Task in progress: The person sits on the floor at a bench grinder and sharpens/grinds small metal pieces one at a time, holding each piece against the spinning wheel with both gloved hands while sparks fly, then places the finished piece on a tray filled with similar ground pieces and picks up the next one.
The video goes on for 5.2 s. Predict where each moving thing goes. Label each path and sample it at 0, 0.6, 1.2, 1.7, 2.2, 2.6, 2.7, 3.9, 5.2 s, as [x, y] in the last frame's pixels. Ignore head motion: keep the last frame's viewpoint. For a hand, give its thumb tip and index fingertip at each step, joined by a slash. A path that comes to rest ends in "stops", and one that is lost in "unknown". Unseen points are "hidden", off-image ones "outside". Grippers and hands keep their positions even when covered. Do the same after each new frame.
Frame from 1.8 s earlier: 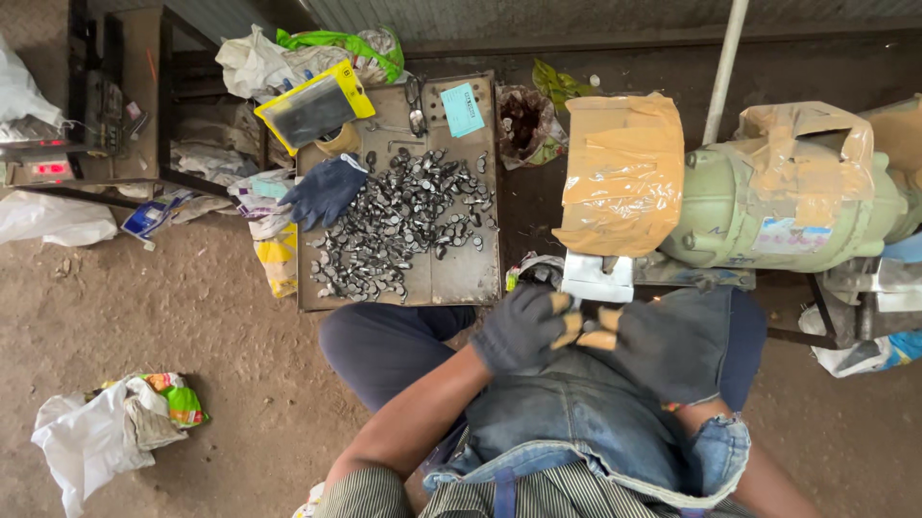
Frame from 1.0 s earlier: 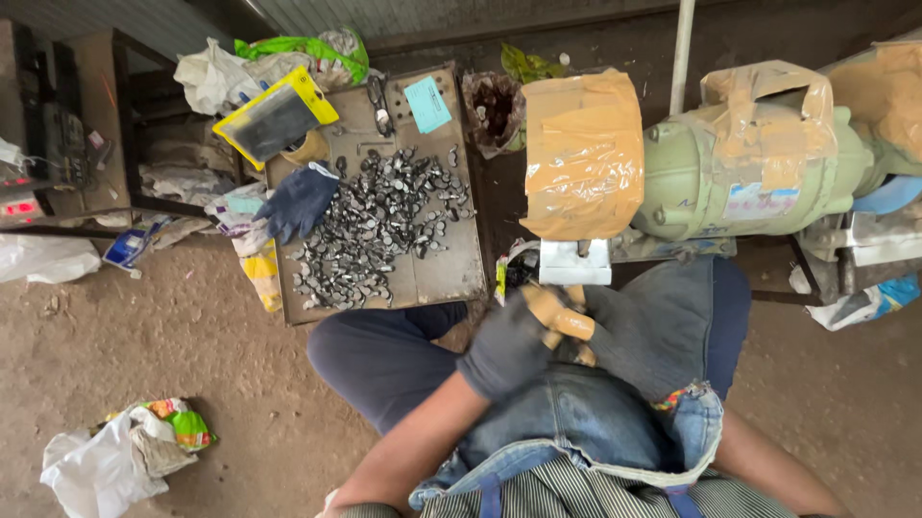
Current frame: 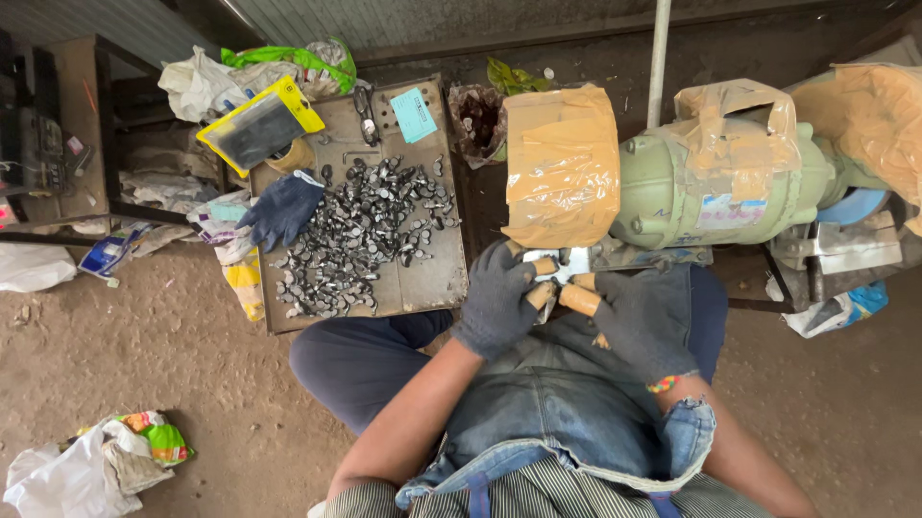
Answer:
small metal piece: [560, 278] [564, 260] hidden hidden hidden hidden hidden hidden hidden
left hand: [549, 289]/[545, 266] [554, 272]/[554, 250] [535, 302]/[538, 280] [444, 271]/[453, 254] [542, 282]/[538, 255] [539, 270]/[543, 255] [536, 272]/[541, 257] [540, 301]/[549, 275] [417, 266]/[420, 247]
right hand: [576, 295]/[573, 281] [566, 284]/[578, 266] [567, 308]/[571, 290] [550, 345]/[551, 327] [560, 297]/[575, 277] [572, 273]/[571, 256] [567, 274]/[567, 256] [562, 309]/[568, 281] [547, 332]/[555, 315]

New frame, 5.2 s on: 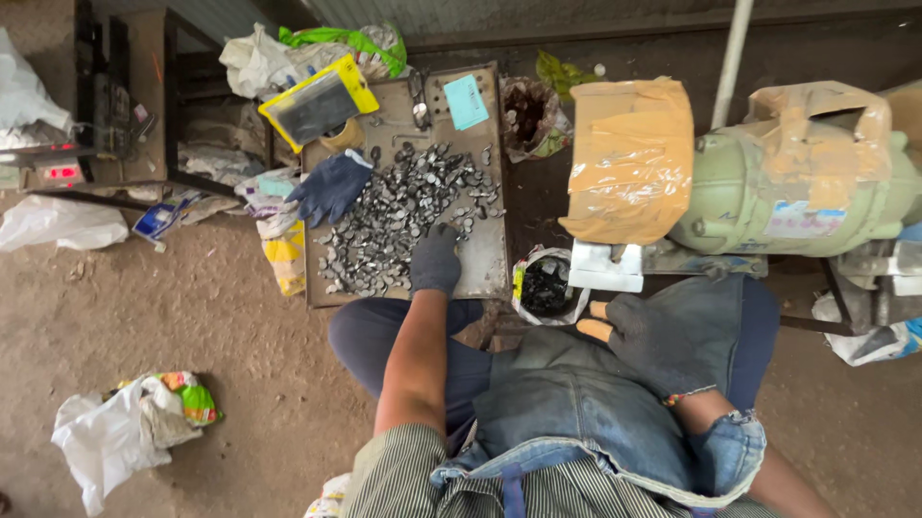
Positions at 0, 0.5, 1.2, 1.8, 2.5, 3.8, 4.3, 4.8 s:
small metal piece: hidden [582, 311] [610, 260] hidden hidden hidden hidden hidden
small metal piece: hidden hidden hidden [462, 229] [612, 266] hidden hidden hidden
small metal piece: hidden hidden hidden hidden hidden [458, 217] [577, 323] [614, 261]
left hand: [459, 253]/[463, 233] [573, 320]/[575, 273] [584, 266]/[589, 253] [484, 266]/[485, 246] [587, 277]/[579, 255] [468, 244]/[466, 212] [548, 303]/[559, 275] [595, 262]/[603, 247]
right hand: [589, 330]/[598, 313] [593, 358]/[588, 318] [617, 271]/[623, 251] [591, 339]/[591, 319] [613, 292]/[623, 271] [591, 336]/[598, 317] [584, 340]/[582, 307] [614, 278]/[623, 259]

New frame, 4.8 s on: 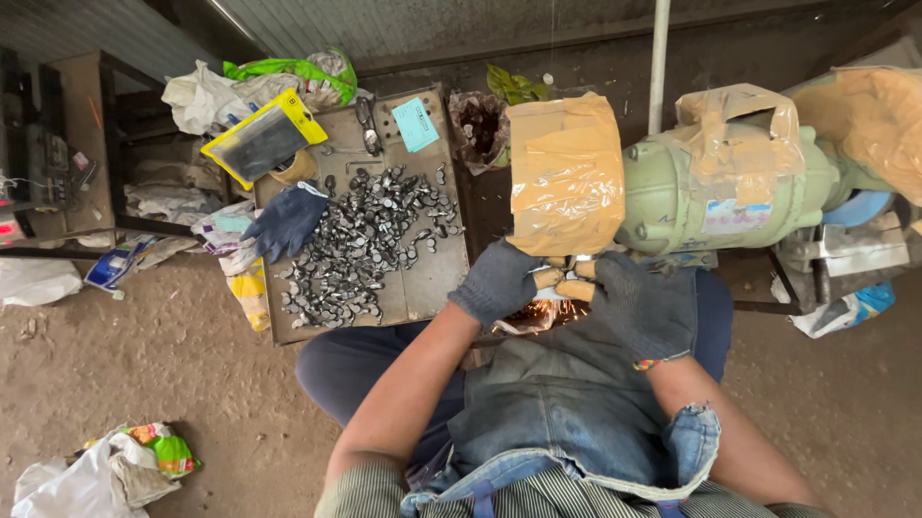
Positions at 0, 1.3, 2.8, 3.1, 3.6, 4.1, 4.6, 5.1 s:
small metal piece: hidden hidden hidden hidden [568, 277] [569, 271] [552, 331] hidden
left hand: [551, 273]/[557, 258] [480, 315]/[489, 281] [473, 288]/[458, 252] [481, 293]/[470, 270] [552, 292]/[543, 260] [548, 278]/[552, 264] [522, 327]/[527, 314] [457, 297]/[452, 270]
right hand: [570, 287]/[577, 267] [550, 351]/[556, 327] [551, 344]/[558, 326] [547, 351]/[555, 327] [569, 309]/[579, 286] [574, 291]/[579, 270] [562, 348]/[567, 329] [555, 351]/[560, 324]

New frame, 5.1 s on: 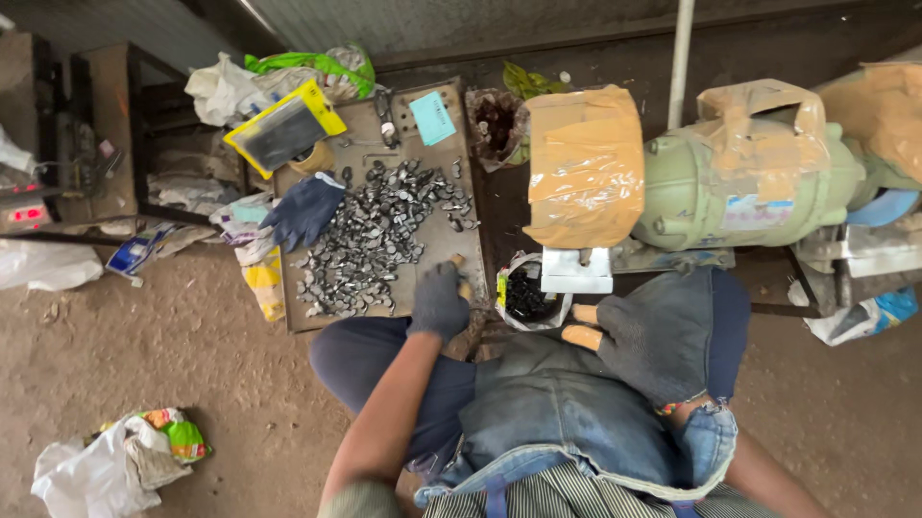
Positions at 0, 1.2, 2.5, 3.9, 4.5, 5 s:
left hand: [470, 289]/[466, 262] [576, 276]/[576, 247] [447, 272]/[448, 254] [542, 317]/[549, 298] [480, 259]/[480, 237] [566, 287]/[557, 257]
right hand: [568, 344]/[574, 317] [586, 285]/[595, 265] [570, 342]/[577, 323] [577, 332]/[585, 316] [573, 344]/[583, 319] [584, 297]/[592, 272]

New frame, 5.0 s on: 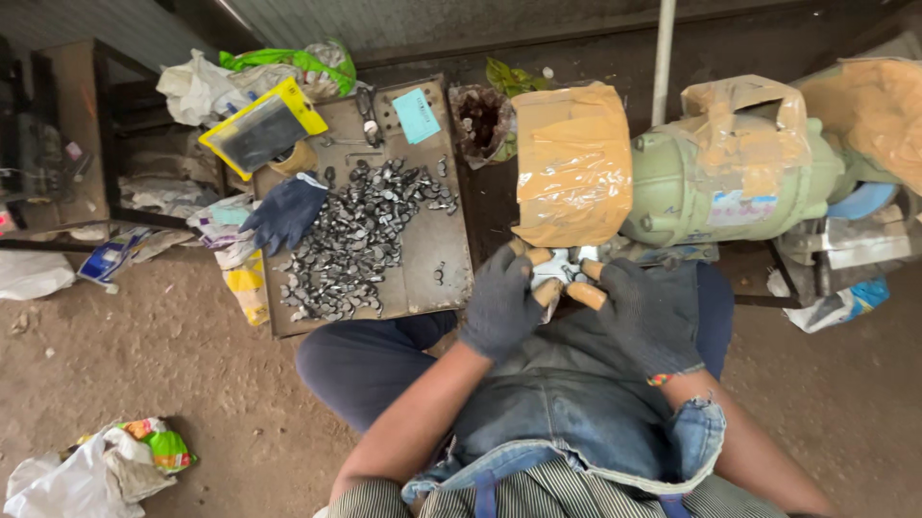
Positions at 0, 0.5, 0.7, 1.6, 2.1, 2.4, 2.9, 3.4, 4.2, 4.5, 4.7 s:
small metal piece: [439, 273] [439, 273] [439, 273] [512, 283] [564, 290] [575, 263] [569, 274] hidden hidden hidden hidden
left hand: [555, 285]/[546, 256] [556, 272]/[558, 256] [546, 272]/[554, 254] [456, 287]/[454, 261] [546, 293]/[536, 267] [561, 271]/[556, 247] [540, 294]/[546, 274] [434, 205]/[395, 161] [444, 252]/[435, 236] [412, 228]/[417, 218] [418, 243]/[430, 234]
right hand: [574, 295]/[581, 270] [586, 275]/[590, 258] [589, 272]/[589, 257] [559, 338]/[567, 319] [568, 324]/[572, 296] [571, 283]/[588, 265] [570, 299]/[570, 281] [583, 344]/[574, 323] [592, 349]/[596, 332] [557, 350]/[558, 326] [488, 332]/[483, 291]

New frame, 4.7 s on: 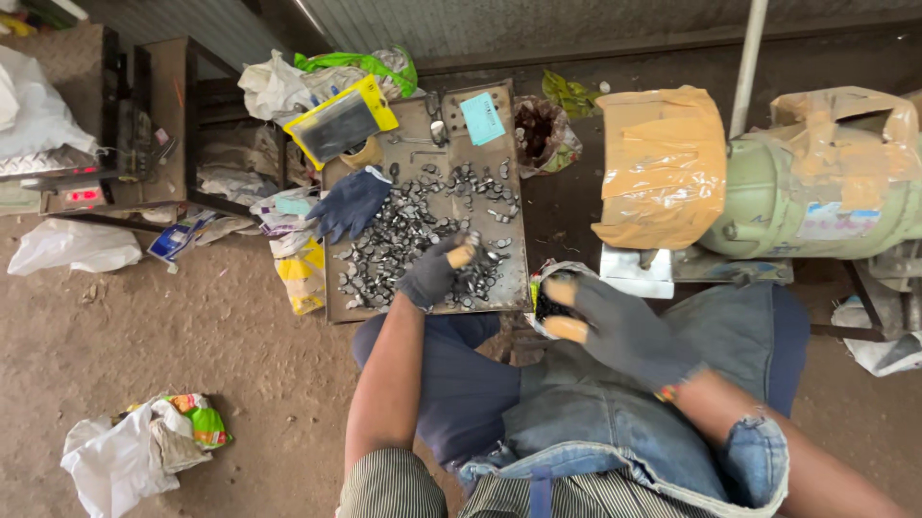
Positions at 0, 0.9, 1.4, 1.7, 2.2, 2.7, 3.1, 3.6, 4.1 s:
handful of small metal pieces: [468, 256] [468, 268] [545, 294] hidden hidden hidden [580, 344] [585, 354] hidden
small metal piece: hidden [600, 340] [637, 284] [638, 273] [640, 271] [631, 321] hidden hidden hidden
left hand: [482, 239]/[493, 231] [453, 238]/[469, 238] [538, 281]/[543, 271] [588, 280]/[602, 268] [618, 275]/[625, 259] [613, 327]/[606, 304] [579, 307]/[606, 304] [576, 309]/[609, 309] [602, 289]/[591, 277]
right hand: [552, 330]/[549, 289] [616, 345]/[601, 330] [640, 302]/[652, 276] [649, 292]/[654, 271] [651, 286]/[639, 267] [642, 338]/[630, 319] [615, 357]/[613, 322] [608, 368]/[596, 322] [647, 301]/[666, 274]

